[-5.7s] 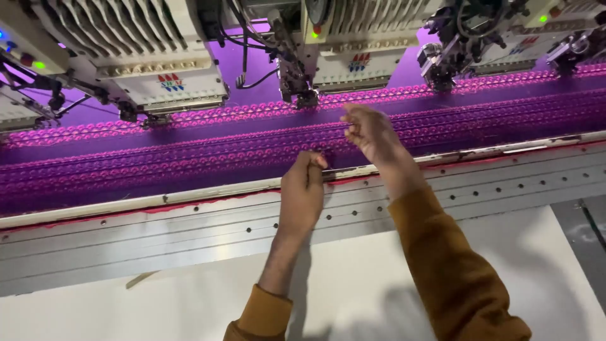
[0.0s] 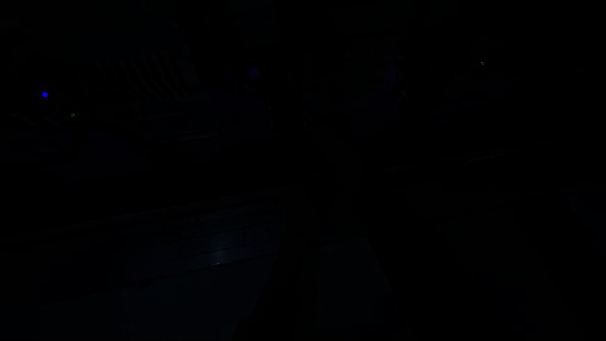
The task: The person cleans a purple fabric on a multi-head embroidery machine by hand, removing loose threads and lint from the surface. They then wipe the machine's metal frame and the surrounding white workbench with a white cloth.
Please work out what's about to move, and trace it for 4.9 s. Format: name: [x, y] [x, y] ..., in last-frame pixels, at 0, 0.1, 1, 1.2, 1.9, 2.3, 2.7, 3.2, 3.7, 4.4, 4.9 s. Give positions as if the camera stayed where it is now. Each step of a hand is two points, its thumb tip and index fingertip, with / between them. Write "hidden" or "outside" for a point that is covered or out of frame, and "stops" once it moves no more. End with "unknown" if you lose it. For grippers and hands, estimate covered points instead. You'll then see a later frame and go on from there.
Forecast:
small wad of pink thread: hidden [323, 164] [323, 163] [318, 161] [278, 157] [244, 177] [207, 199] [179, 206] [174, 209] [157, 214] [100, 221]
left hand: [314, 171]/[322, 172] [318, 165]/[325, 167] [318, 168]/[329, 170] [312, 166]/[323, 167] [276, 162]/[284, 155] [258, 195]/[264, 202] [197, 191]/[204, 208] [164, 198]/[177, 213] [162, 199]/[177, 219] [144, 205]/[158, 223] [98, 220]/[112, 245]
right hand: [343, 104]/[341, 106] [334, 103]/[332, 105] [323, 108]/[316, 100] [326, 114]/[321, 105] [305, 155]/[277, 153] [277, 208]/[269, 214] [226, 212]/[224, 225] [266, 132]/[266, 128] [270, 119]/[269, 119] [266, 138]/[267, 143] [158, 158]/[155, 156]

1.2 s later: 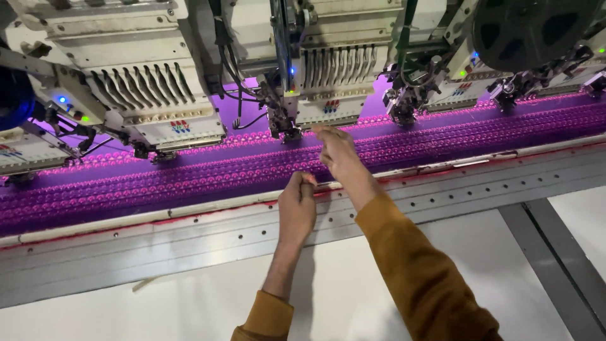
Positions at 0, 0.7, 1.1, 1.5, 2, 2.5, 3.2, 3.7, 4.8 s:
small wad of pink thread: [310, 179] [272, 176] [240, 195] [204, 216] [177, 224] [173, 227] [157, 232] [103, 239] [101, 235]
left hand: [304, 183]/[315, 184] [270, 180]/[277, 174] [253, 212]/[259, 219] [195, 209]/[201, 225] [164, 216]/[176, 231] [162, 217]/[176, 237] [145, 223]/[157, 241] [100, 238]/[113, 262] [99, 238]/[106, 251]
right hand: [317, 135]/[312, 127] [296, 173]/[272, 172] [271, 224]/[264, 230] [223, 229]/[221, 241] [261, 152]/[261, 149] [265, 140]/[264, 140] [262, 158]/[263, 163] [158, 178]/[156, 176] [209, 176]/[198, 175]

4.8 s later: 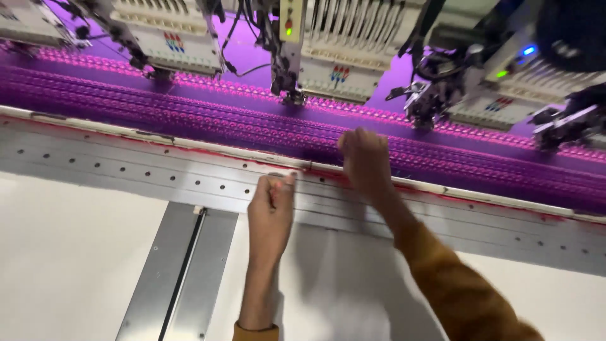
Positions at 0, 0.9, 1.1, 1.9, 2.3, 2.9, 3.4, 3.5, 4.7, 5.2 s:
small wad of pink thread: [288, 179] hidden hidden hidden hidden hidden hidden hidden [411, 220] [418, 216]

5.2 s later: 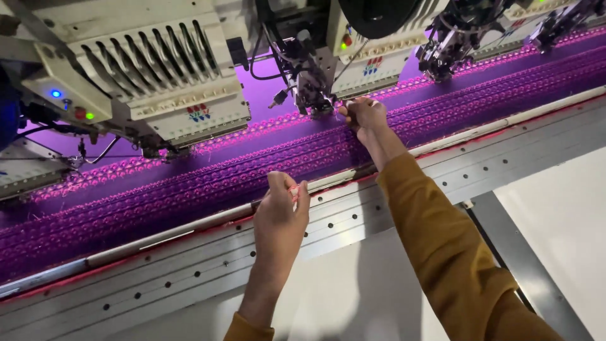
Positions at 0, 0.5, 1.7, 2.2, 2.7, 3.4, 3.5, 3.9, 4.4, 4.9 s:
small wad of pink thread: [294, 191] [305, 167] [353, 175] [271, 202] [179, 234] [136, 251] [138, 239] [154, 205] [153, 207] hidden
left hand: [301, 186]/[291, 190] [315, 162]/[306, 168] [340, 189]/[356, 179] [331, 192]/[338, 186] [165, 239]/[180, 236] [126, 265]/[142, 256] [129, 252]/[142, 242] [149, 212]/[159, 205] stops
right hand: [346, 105]/[353, 100] [351, 113]/[348, 108] [355, 92]/[343, 92] [347, 104]/[343, 101] [211, 153]/[207, 153] [207, 149]/[199, 149] [208, 147]/[201, 147] [213, 147]/[218, 144] [214, 149]/[216, 142] [225, 153]/[227, 152]

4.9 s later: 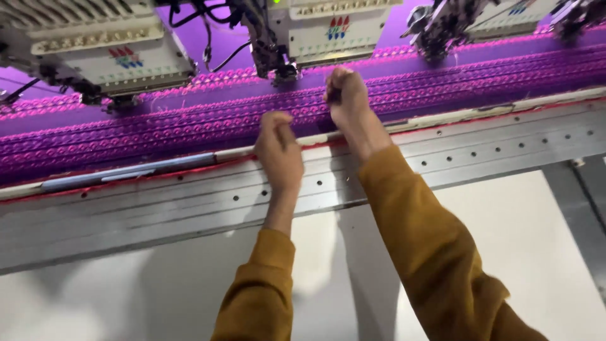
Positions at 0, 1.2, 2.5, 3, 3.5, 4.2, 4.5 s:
left hand: [281, 124]/[288, 120] [308, 165]/[323, 158] [259, 170]/[274, 169] [262, 167]/[278, 165] [281, 151]/[291, 146] [311, 154]/[327, 155] [297, 143]/[312, 142]
right hand: [335, 83]/[339, 81] [320, 55]/[313, 58] [322, 76]/[324, 68] [317, 82]/[321, 78] [329, 138]/[334, 142] [325, 67]/[321, 70] [314, 53]/[310, 65]

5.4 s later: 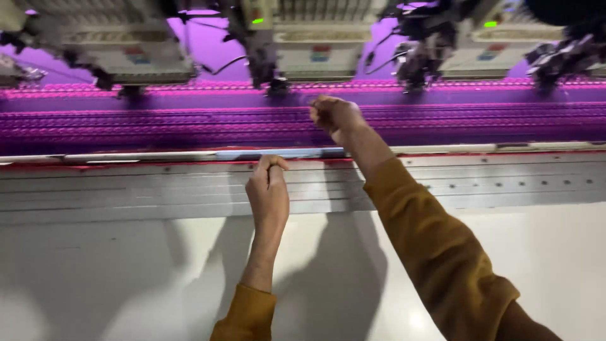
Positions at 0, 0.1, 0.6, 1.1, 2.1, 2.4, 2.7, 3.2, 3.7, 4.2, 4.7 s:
left hand: [274, 172]/[288, 171] [252, 171]/[267, 169] [229, 163]/[245, 160] [242, 159]/[258, 158] [293, 158]/[305, 159] [292, 160]/[308, 164] [279, 155]/[293, 155] [241, 120]/[246, 124] [237, 91]/[241, 89] [232, 121]/[233, 119] [238, 152]/[240, 144]
right hand: [317, 105]/[317, 101] [312, 99]/[314, 95] [314, 89]/[319, 82] [307, 100]/[309, 94] [297, 127]/[293, 133] [313, 87]/[306, 86] [303, 75]/[295, 75] [301, 97]/[298, 101] [302, 134]/[296, 125] [273, 139]/[269, 132] [260, 136]/[258, 132]

